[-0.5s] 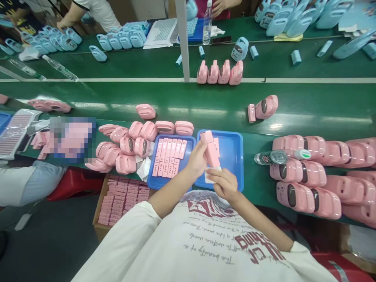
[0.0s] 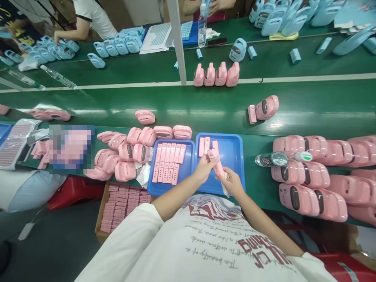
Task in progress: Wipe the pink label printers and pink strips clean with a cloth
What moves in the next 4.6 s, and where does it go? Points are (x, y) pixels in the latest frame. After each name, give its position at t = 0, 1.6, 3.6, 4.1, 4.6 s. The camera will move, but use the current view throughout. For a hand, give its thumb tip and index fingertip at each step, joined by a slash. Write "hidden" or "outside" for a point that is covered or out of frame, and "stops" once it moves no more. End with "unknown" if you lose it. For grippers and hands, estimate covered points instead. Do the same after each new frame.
white cloth: (225, 185) (227, 114) hidden (332, 167) (302, 171)
clear plastic bottle: (282, 159) (282, 159) hidden (337, 193) (321, 188)
pink label printer: hidden (209, 91) (229, 113) stops
pink label printer: (145, 117) (145, 117) (201, 177) (204, 179) (198, 167)
pink strip bundle: (216, 162) (215, 113) stops
left hand: (221, 159)/(215, 155) (199, 109)/(197, 106) (192, 157)/(187, 157) (195, 160)/(190, 159) (191, 156)/(187, 153)
right hand: (215, 172)/(214, 171) (218, 108)/(222, 112) unknown

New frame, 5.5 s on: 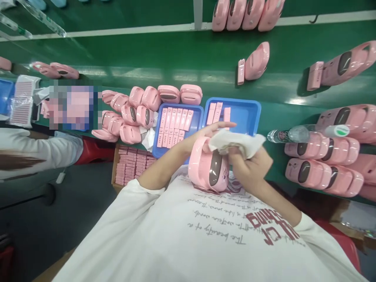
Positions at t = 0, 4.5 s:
white cloth: (236, 143) (215, 131)
pink label printer: (209, 165) (204, 108)
left hand: (217, 145)/(236, 128) (179, 105)/(214, 102)
right hand: (229, 147)/(225, 140) (228, 142)/(230, 113)

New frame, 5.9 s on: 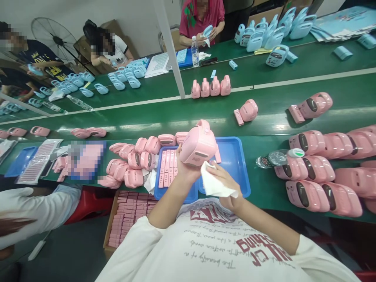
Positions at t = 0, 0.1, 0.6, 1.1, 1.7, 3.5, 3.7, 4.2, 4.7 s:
white cloth: (216, 183) (232, 172) (203, 155) (237, 137) (247, 131) (220, 153) (225, 156) (223, 141) (228, 147)
pink label printer: (201, 147) (200, 145) (206, 139) (212, 149) (231, 134) (209, 115) stops
pink strip bundle: hidden hidden hidden hidden (202, 148) (200, 121) stops
pink strip bundle: hidden hidden hidden hidden (185, 158) hidden (190, 155) (209, 162) (211, 169)
right hand: (223, 191)/(213, 174) (238, 174)/(229, 160) (210, 168)/(202, 155) (228, 141)/(228, 131) (240, 135)/(242, 133) (218, 151)/(219, 151) (223, 154)/(222, 153) (227, 145)/(220, 143) (232, 150)/(222, 148)

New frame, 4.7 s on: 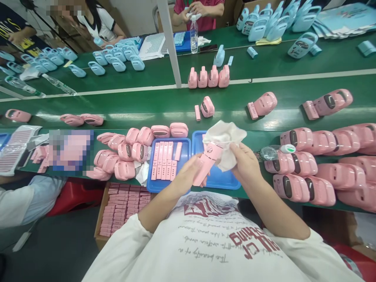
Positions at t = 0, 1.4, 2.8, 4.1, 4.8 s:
white cloth: (225, 141) (219, 167) (200, 166) (223, 115) (228, 113)
pink label printer: (207, 107) (207, 107) (207, 107) (221, 106) (225, 105)
pink label printer: (179, 129) (179, 129) (198, 149) (194, 149) (197, 144)
pink strip bundle: (207, 163) (199, 158) hidden (207, 138) (207, 138)
left hand: (201, 159)/(210, 155) (191, 148)/(209, 164) (195, 143)/(205, 143) (194, 154)/(190, 140) (200, 154)/(190, 133)
right hand: (229, 144)/(218, 142) (216, 157)/(209, 150) (208, 146)/(190, 145) (220, 111)/(221, 112) (224, 109)/(226, 112)

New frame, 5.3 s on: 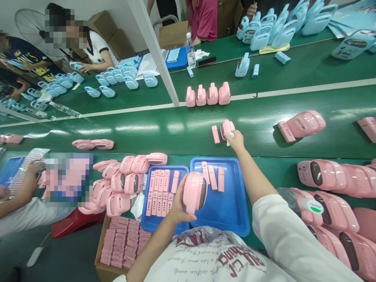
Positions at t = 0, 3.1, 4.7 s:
white cloth: (230, 137) outside hidden
pink label printer: (227, 130) (242, 168) (242, 168)
pink label printer: (194, 192) (163, 250) (178, 238)
left hand: (195, 220)/(187, 174) (145, 256)/(179, 198) (160, 250)/(174, 200)
right hand: (224, 134)/(228, 136) outside unknown

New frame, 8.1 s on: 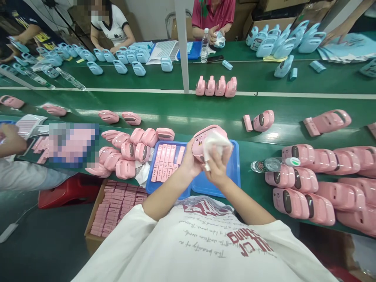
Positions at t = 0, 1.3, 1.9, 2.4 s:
white cloth: (214, 146) (250, 162) (227, 121) (215, 119)
pink label printer: (207, 141) (234, 162) (219, 124) (208, 119)
pink strip bundle: hidden (208, 149) (202, 130) (199, 121)
left hand: (193, 136)/(209, 142) (211, 157)/(207, 150) (205, 138)/(201, 132) (190, 128)/(191, 125)
right hand: (204, 165)/(202, 152) (235, 162)/(247, 169) (219, 120)/(223, 125) (209, 115)/(211, 118)

